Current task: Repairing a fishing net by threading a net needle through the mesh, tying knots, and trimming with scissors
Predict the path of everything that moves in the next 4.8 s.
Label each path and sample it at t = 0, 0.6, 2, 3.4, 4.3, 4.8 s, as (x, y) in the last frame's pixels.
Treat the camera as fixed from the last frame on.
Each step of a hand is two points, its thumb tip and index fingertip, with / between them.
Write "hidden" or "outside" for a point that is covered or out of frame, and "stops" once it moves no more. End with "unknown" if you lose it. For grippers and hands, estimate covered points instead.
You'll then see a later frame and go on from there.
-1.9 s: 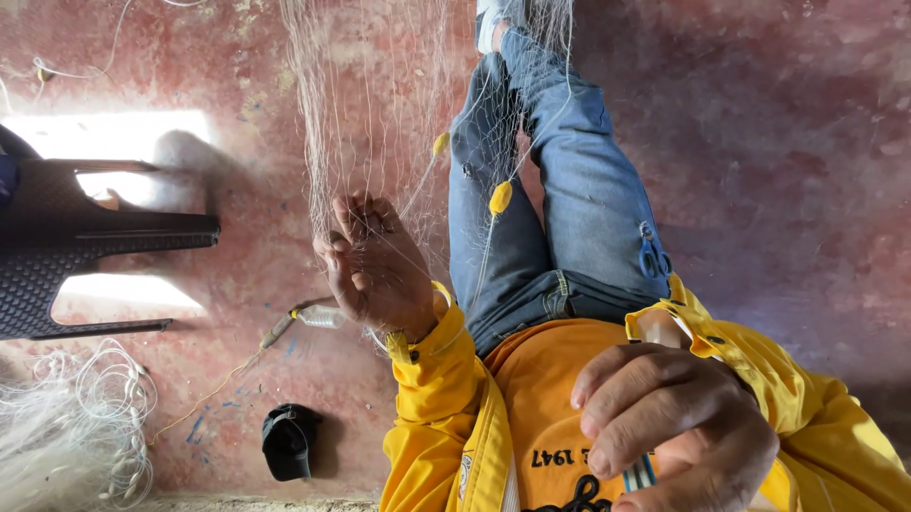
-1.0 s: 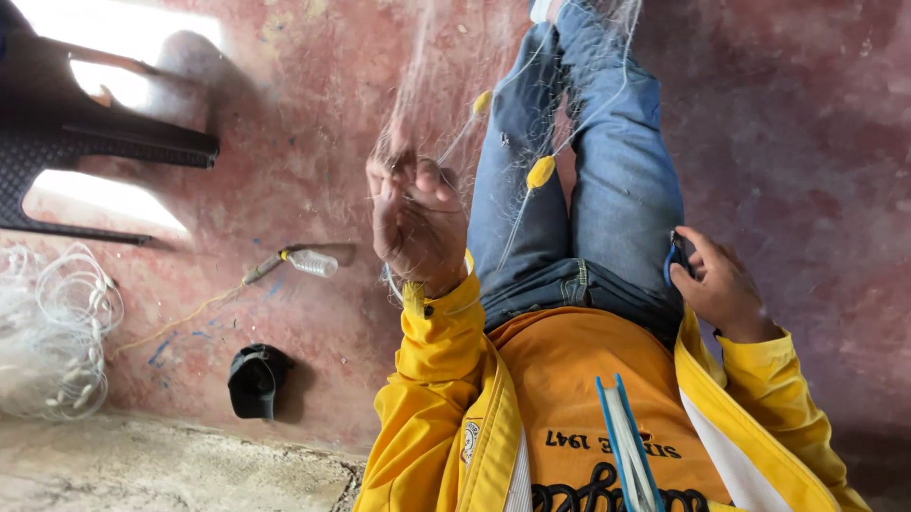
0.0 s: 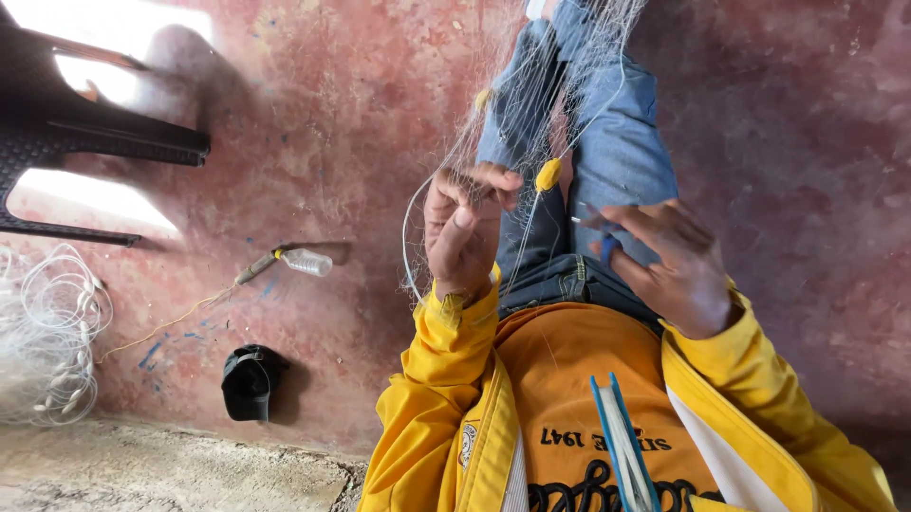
fishing net with yellow floats: (520, 128) (534, 119) (523, 107) (464, 114) (389, 93) (356, 78)
blue-handled scissors: (604, 239) (602, 195) (657, 207) (686, 268) (674, 270) (667, 246)
left hand: (462, 211)/(463, 212) (525, 223)/(521, 228) (460, 165)/(472, 163) (356, 231)/(383, 217) (322, 222)/(314, 211) (290, 233)/(283, 223)
right hand: (597, 241)/(605, 207) (607, 202)/(612, 175) (647, 239)/(663, 189) (684, 283)/(682, 253) (672, 289)/(672, 250) (659, 258)/(665, 224)

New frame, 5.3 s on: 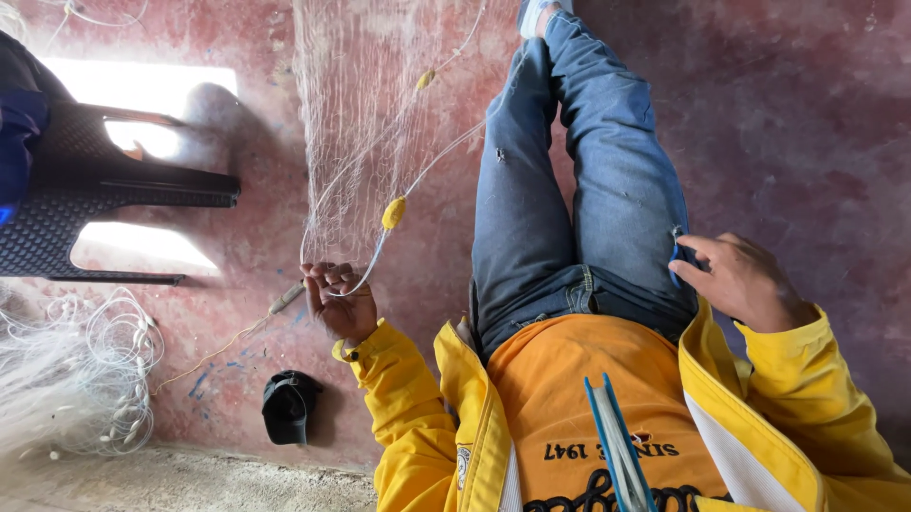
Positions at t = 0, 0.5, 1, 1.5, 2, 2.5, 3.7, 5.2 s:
fishing net with yellow floats: (363, 128) (450, 162) (551, 136) (533, 141) (523, 135) (604, 122) (652, 149) (601, 173)
left hand: (310, 279)/(305, 269) (381, 284)/(388, 270) (500, 229)/(504, 227) (354, 195)/(364, 188) (328, 193)/(341, 188) (392, 210)/(395, 202) (401, 201)/(409, 201) (378, 238)/(391, 233)
right hand: (671, 264)/(675, 239) (493, 236)/(480, 222) (542, 240)/(541, 219) (622, 233)/(631, 203) (649, 240)/(672, 221) (609, 230)/(639, 216) (860, 305)/(876, 276) (770, 284)/(794, 264)

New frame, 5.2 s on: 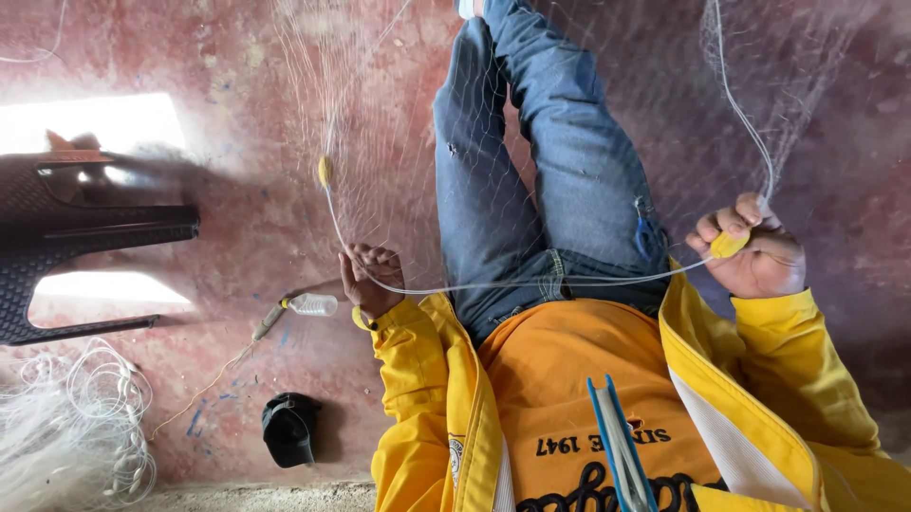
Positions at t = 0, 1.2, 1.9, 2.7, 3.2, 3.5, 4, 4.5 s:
fishing net with yellow floats: (555, 156) (504, 126) (575, 72) (619, 79) (623, 75) (586, 99) (578, 120) (579, 118)
left hand: (342, 254)/(355, 248) (367, 254)/(390, 273) (292, 187)/(302, 194) (328, 187)/(338, 190) (291, 203)/(302, 203) (279, 213)/(293, 218) (262, 219)/(276, 222) (259, 201)/(274, 201)
right hand: (737, 246)/(757, 223) (571, 173)/(562, 161) (853, 113)/(857, 119) (884, 184)/(885, 183) (887, 182)/(864, 181) (865, 173)/(840, 177) (844, 179)/(823, 182) (841, 170)/(817, 168)

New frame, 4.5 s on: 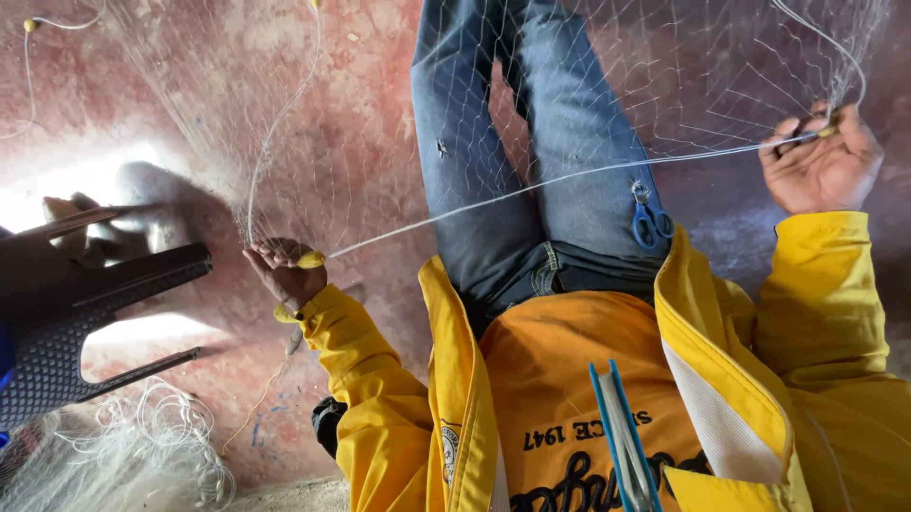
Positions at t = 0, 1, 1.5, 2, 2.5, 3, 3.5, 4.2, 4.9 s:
fishing net with yellow floats: (541, 107) (558, 64) (548, 74) (528, 56) (499, 52) (479, 59) (523, 76) (560, 69) (571, 67)
left hand: (245, 250)/(259, 248) (254, 255)/(272, 256) (250, 262)/(267, 264) (258, 252)/(281, 254) (495, 200)/(515, 164) (324, 233)/(336, 223) (309, 246)/(311, 237) (281, 240)/(291, 235) (271, 237)/(278, 234)
right hand: (847, 108)/(819, 110) (844, 143)/(835, 142) (855, 138)/(836, 142) (802, 151)/(780, 155) (518, 229)/(512, 211) (653, 49)/(649, 47) (863, 51)/(873, 46) (893, 102)/(888, 112) (874, 128)/(868, 134)

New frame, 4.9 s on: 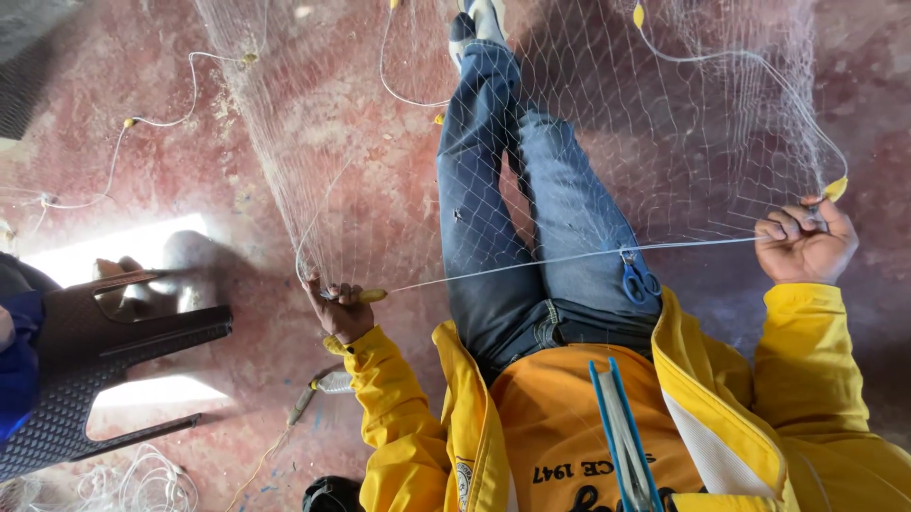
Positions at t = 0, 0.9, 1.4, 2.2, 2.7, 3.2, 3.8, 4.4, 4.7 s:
fishing net with yellow floats: (569, 149) (555, 139) (602, 123) (591, 149) (578, 157) (573, 150) (489, 117) (405, 169) (421, 162)
left hand: (311, 280)/(317, 279) (316, 288)/(324, 285) (373, 256)/(403, 254) (412, 204)/(431, 195) (452, 245)/(464, 242) (431, 226)/(439, 224) (448, 204)/(458, 192) (340, 241)/(341, 233) (369, 242)/(374, 235)
right hand: (819, 200)/(815, 205) (813, 207)/(813, 212) (726, 203)/(715, 218) (741, 242)/(729, 256) (738, 234)/(727, 238) (717, 223)/(710, 227) (648, 255)/(646, 239) (628, 294)/(623, 266) (633, 297)/(630, 280)

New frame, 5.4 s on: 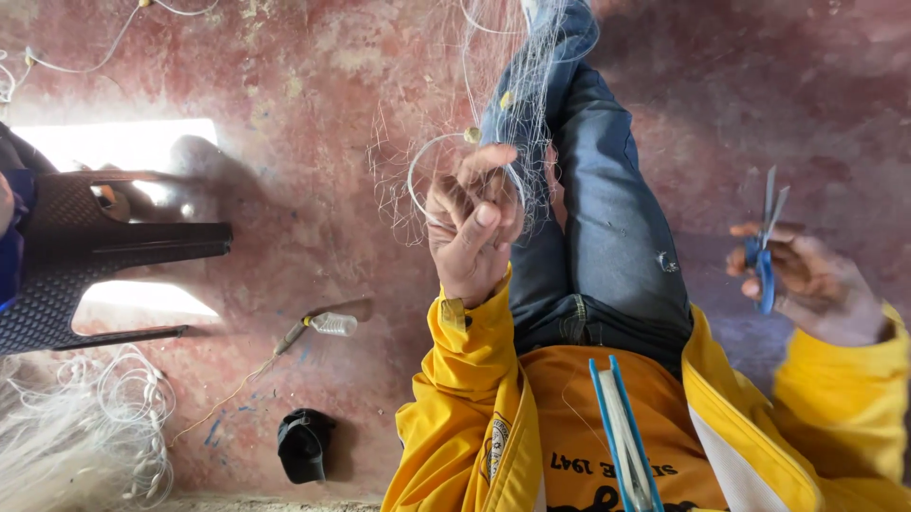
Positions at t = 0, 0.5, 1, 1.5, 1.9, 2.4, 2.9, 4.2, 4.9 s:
fishing net with yellow floats: (491, 128) (553, 98) (620, 85) (635, 87) (611, 91) (592, 102) (558, 108) (558, 125) (542, 127)
blue-handled scissors: (763, 249) (725, 153) (833, 230) (767, 269) (683, 264) (694, 270) (750, 252) (619, 291) (639, 294)
left hand: (492, 208)/(471, 230) (534, 222)/(513, 224) (526, 184)/(556, 170) (541, 177)/(554, 179) (529, 199)/(540, 199) (574, 224)/(551, 206) (568, 199)/(538, 204) (583, 237)/(558, 235) (551, 220)/(542, 215)
right hand: (756, 296)/(743, 238) (734, 234)/(682, 146) (838, 306)/(747, 242) (772, 336)/(713, 269) (682, 327)/(638, 266) (678, 332)/(644, 262) (713, 314)/(704, 267) (615, 329)/(594, 287) (623, 335)/(603, 300)

